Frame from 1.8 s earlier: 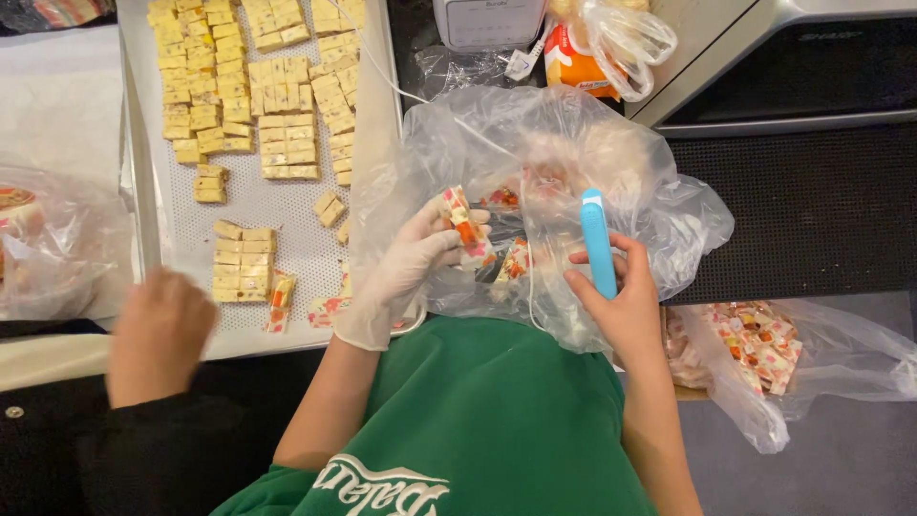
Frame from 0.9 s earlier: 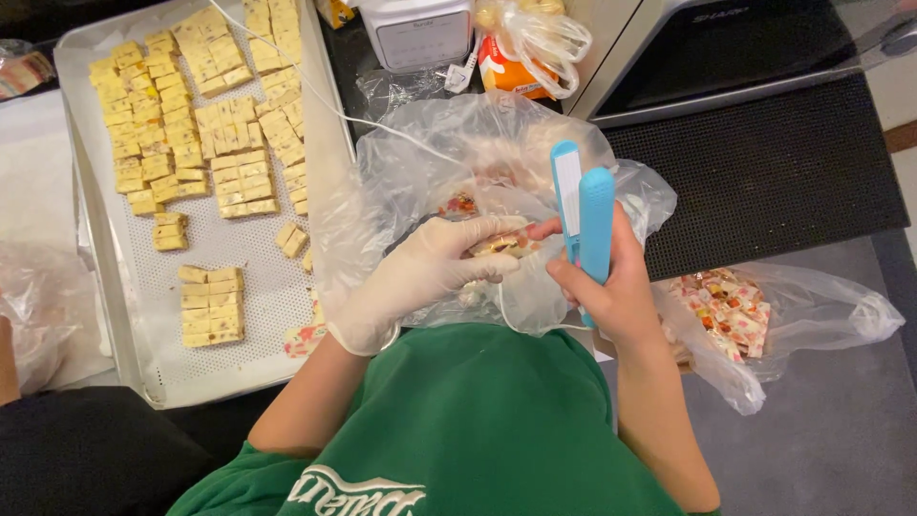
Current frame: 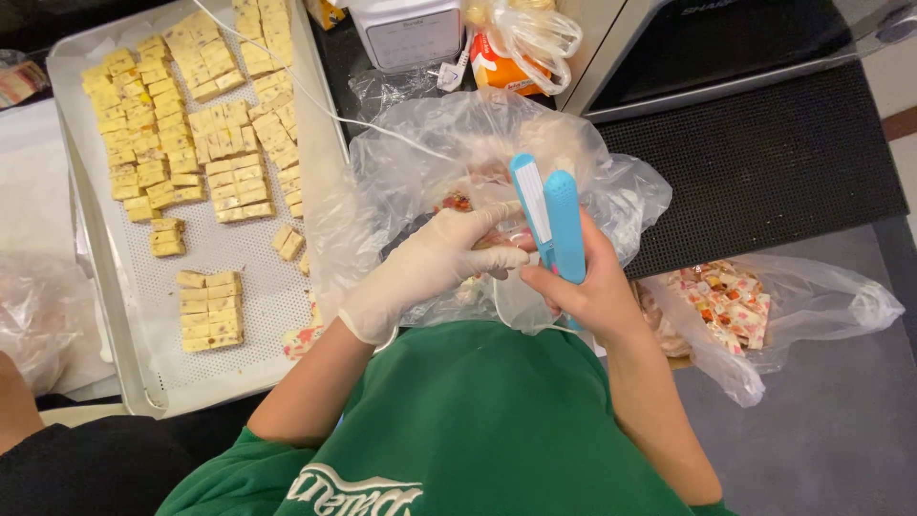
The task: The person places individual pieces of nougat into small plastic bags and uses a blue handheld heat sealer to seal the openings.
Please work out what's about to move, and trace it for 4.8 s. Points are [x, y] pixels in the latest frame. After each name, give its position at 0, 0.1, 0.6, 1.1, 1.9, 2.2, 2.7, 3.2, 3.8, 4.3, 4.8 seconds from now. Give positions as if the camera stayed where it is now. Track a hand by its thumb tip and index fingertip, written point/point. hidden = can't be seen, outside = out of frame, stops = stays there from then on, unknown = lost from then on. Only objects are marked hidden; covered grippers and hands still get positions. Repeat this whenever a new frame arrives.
blue handheld heat sealer: [559, 232] [566, 223] [588, 207] [550, 234] [550, 237] [657, 237] [833, 370] [853, 306] [627, 244] [605, 239] [641, 226]
nougat in floral wrapper: [504, 238] [511, 232] [500, 231] [499, 213] [502, 218] [618, 192] [843, 346] hidden hidden hidden hidden
nougat in floral wrapper: hidden hidden hidden hidden hidden hidden [483, 253] [418, 176] [515, 183] [498, 195] [527, 206]
left hand: [528, 262]/[530, 223] [527, 253]/[523, 224] [513, 238]/[507, 244] [511, 222]/[506, 229] [528, 230]/[509, 243] [487, 209]/[481, 205] [480, 268]/[464, 256] [448, 183]/[457, 185] [546, 192]/[537, 164] [546, 205]/[536, 191] [543, 195]/[542, 196]
right hand: [523, 269]/[536, 231] [529, 258]/[552, 212] [544, 237]/[570, 194] [557, 227]/[531, 214] [554, 227]/[535, 218] [673, 229]/[657, 220] [868, 376]/[843, 363] [897, 310]/[828, 276] [584, 265]/[606, 196] [558, 256]/[569, 234] [570, 230]/[623, 197]

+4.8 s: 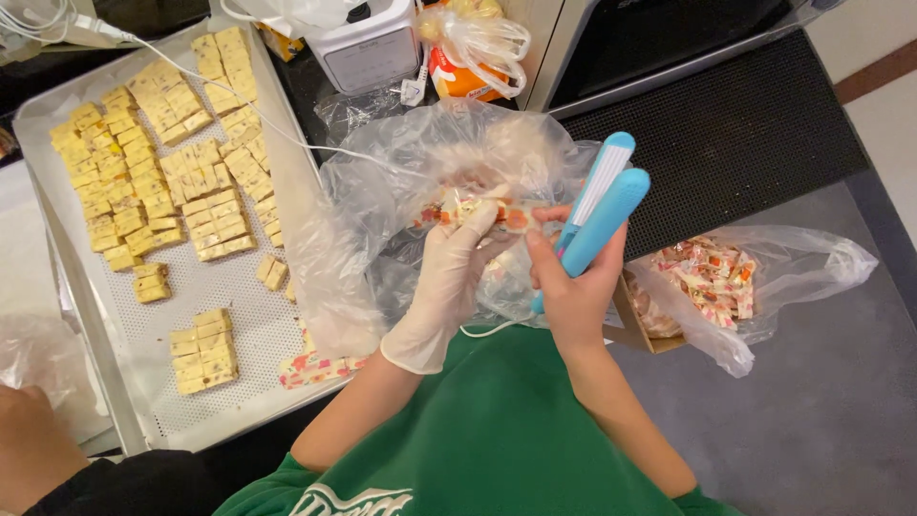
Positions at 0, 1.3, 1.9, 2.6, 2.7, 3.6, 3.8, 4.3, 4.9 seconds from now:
blue handheld heat sealer: [596, 222] [541, 243] [542, 250] [754, 268] [796, 292] [673, 224] [602, 218] [560, 231] [581, 230]
nougat in floral wrapper: [487, 215] [489, 226] [490, 231] [739, 220] [793, 249] hidden hidden hidden hidden
nougat in floral wrapper: hidden hidden hidden hidden hidden [418, 236] [461, 239] [489, 236] [502, 240]
left hand: [501, 203]/[502, 203] [498, 225]/[495, 234] [516, 235]/[509, 246] [465, 256]/[456, 268] [444, 269]/[428, 283] [433, 259]/[437, 227] [470, 241]/[475, 230] [509, 263]/[497, 244] [526, 263]/[528, 231]
right hand: [530, 233]/[576, 196] [539, 233]/[518, 232] [539, 236]/[521, 237] [775, 255]/[750, 256] [824, 280]/[790, 277] [691, 223]/[660, 200] [614, 230]/[578, 189] [569, 246]/[534, 212] [556, 280]/[560, 201]

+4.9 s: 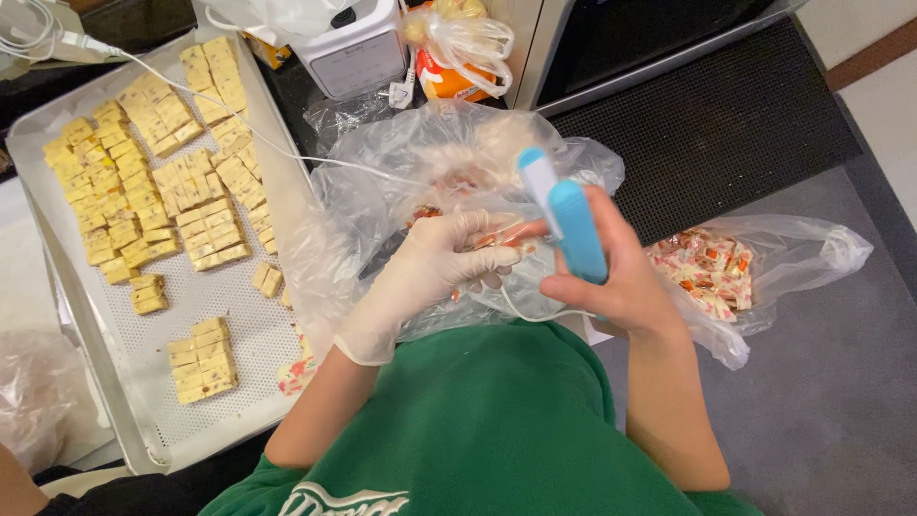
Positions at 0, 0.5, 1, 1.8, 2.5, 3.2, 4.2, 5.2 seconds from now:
blue handheld heat sealer: [572, 226] [583, 210] [541, 245] [546, 248] [745, 306] [687, 251] [553, 230] [575, 217]
nougat in floral wrapper: [494, 239] [503, 240] [490, 227] [502, 236] [743, 280] hidden hidden hidden
nougat in floral wrapper: hidden hidden hidden hidden hidden hidden [467, 236] [492, 247]
left hand: [518, 262]/[520, 229] [514, 257]/[508, 259] [507, 243]/[496, 240] [523, 236]/[515, 238] [438, 265]/[428, 268] [438, 231]/[429, 201] [476, 256]/[468, 206] [502, 271]/[499, 210]
right hand: [549, 277]/[550, 198] [535, 253]/[556, 190] [545, 232]/[518, 230] [548, 234]/[525, 232] [780, 290]/[735, 292] [722, 242]/[673, 227] [523, 266]/[520, 208] [526, 248]/[560, 202]

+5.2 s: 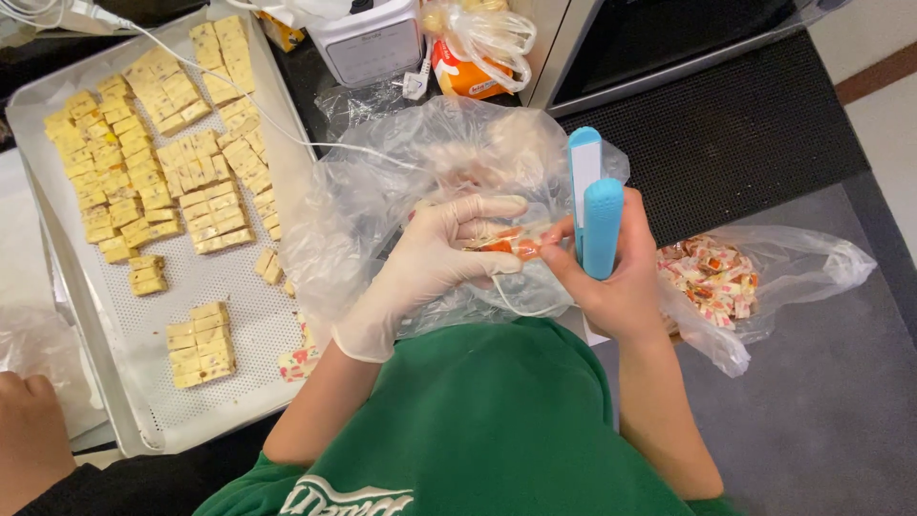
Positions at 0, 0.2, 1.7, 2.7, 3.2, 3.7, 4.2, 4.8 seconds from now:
blue handheld heat sealer: [596, 218] [604, 222] [548, 234] [788, 321] [772, 270] [695, 219] [644, 208] [568, 203]
nougat in floral wrapper: [510, 244] [514, 244] [494, 218] [794, 291] hidden hidden hidden hidden
nougat in floral wrapper: hidden hidden hidden hidden hidden hidden [404, 223] [489, 230]
left hand: [520, 269]/[518, 207] [520, 262]/[518, 213] [522, 218]/[501, 178] [431, 245]/[422, 256] [437, 211]/[426, 200] [429, 211]/[419, 198] [405, 216]/[432, 201] [497, 239]/[502, 236]
right hand: [544, 247]/[582, 202] [542, 248]/[583, 197] [555, 214]/[536, 214] [827, 315]/[797, 308] [811, 264]/[756, 252] [734, 204]/[654, 217] [672, 202]/[627, 196] [546, 225]/[543, 184]

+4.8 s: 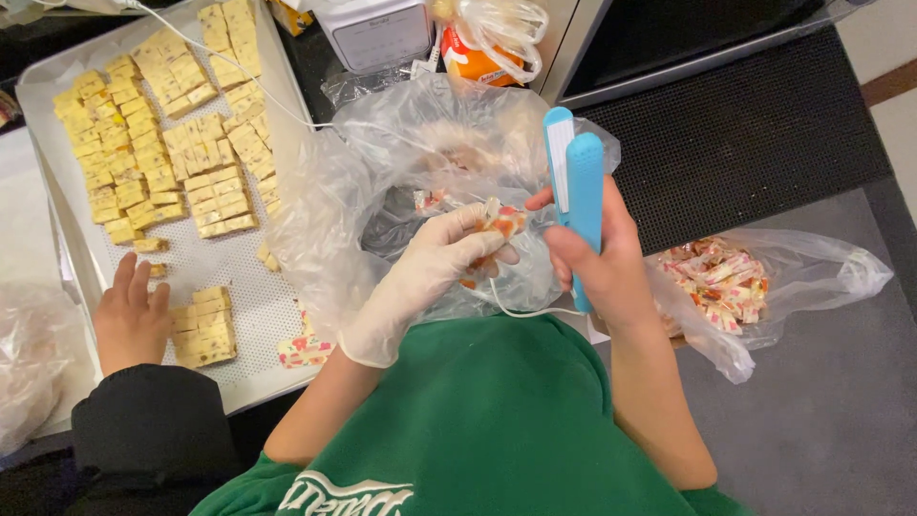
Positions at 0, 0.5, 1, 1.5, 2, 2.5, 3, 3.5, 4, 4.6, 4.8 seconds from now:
blue handheld heat sealer: [579, 201] [590, 188] [542, 239] [550, 243] [548, 240] [747, 264] [806, 315] [759, 261] [607, 227] [557, 235] [560, 234]
nougat in floral wrapper: [496, 225] [495, 211] [487, 219] [493, 222] [497, 223] [722, 215] hidden hidden hidden hidden hidden
nougat in floral wrapper: hidden hidden hidden hidden hidden hidden hidden hidden [437, 210] [494, 215] [499, 214]
left hand: [504, 235]/[509, 232] [510, 223]/[511, 234] [511, 227]/[509, 232] [516, 231]/[511, 237] [522, 233]/[520, 237] [438, 225]/[418, 231] [440, 201]/[431, 190] [443, 217]/[431, 209] [439, 223]/[446, 191] [502, 230]/[499, 227] [514, 218]/[513, 224]
right hand: [555, 223]/[553, 180] [524, 218]/[562, 157] [547, 226]/[519, 219] [549, 233]/[526, 226] [548, 227]/[524, 219] [768, 245]/[749, 246] [853, 309]/[797, 295] [791, 250]/[748, 245] [632, 219]/[599, 194] [569, 228]/[536, 211] [569, 228]/[535, 209]

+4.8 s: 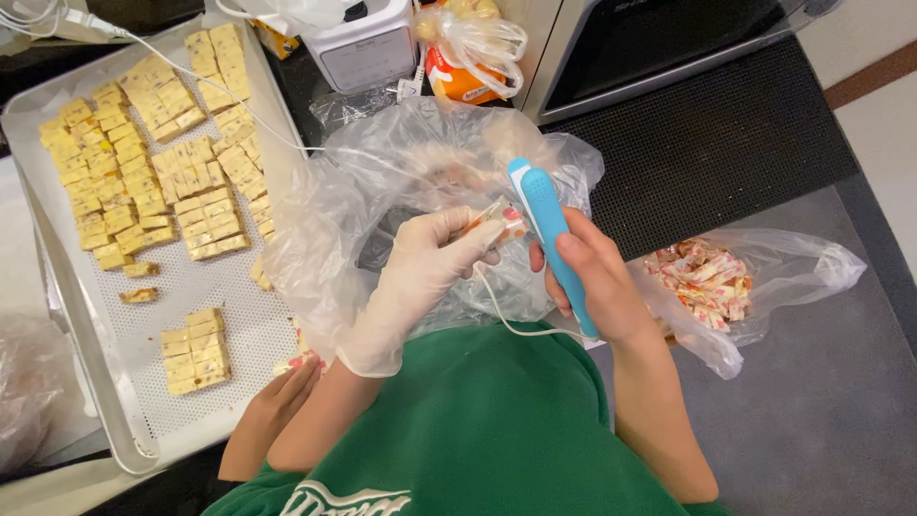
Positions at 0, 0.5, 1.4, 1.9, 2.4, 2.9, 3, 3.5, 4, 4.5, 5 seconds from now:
blue handheld heat sealer: [553, 241] [541, 255] [803, 330] [791, 330] [812, 319] [750, 269] [749, 257] [612, 235] [582, 249] [599, 248] [617, 237]
nougat in floral wrapper: [493, 224] [487, 230] [813, 291] [801, 293] hidden hidden hidden hidden hidden hidden hidden
nougat in floral wrapper: hidden hidden hidden hidden hidden [421, 250] [415, 260] [505, 241] [518, 240] [525, 246] [518, 223]
left hand: [508, 227]/[507, 233] [511, 235]/[506, 246] [408, 219]/[409, 193] [458, 178]/[442, 150] [459, 190]/[443, 174] [427, 278]/[414, 256] [425, 285]/[411, 266] [518, 267]/[523, 206] [530, 261]/[530, 219] [538, 271]/[523, 234] [520, 251]/[523, 214]
right hand: [562, 234]/[528, 218] [545, 239]/[521, 230] [845, 318]/[805, 311] [832, 319]/[805, 318] [861, 318]/[790, 307] [787, 259]/[742, 257] [782, 246]/[737, 240] [636, 259]/[584, 226] [604, 253]/[552, 239] [617, 250]/[556, 220] [636, 228]/[594, 198]

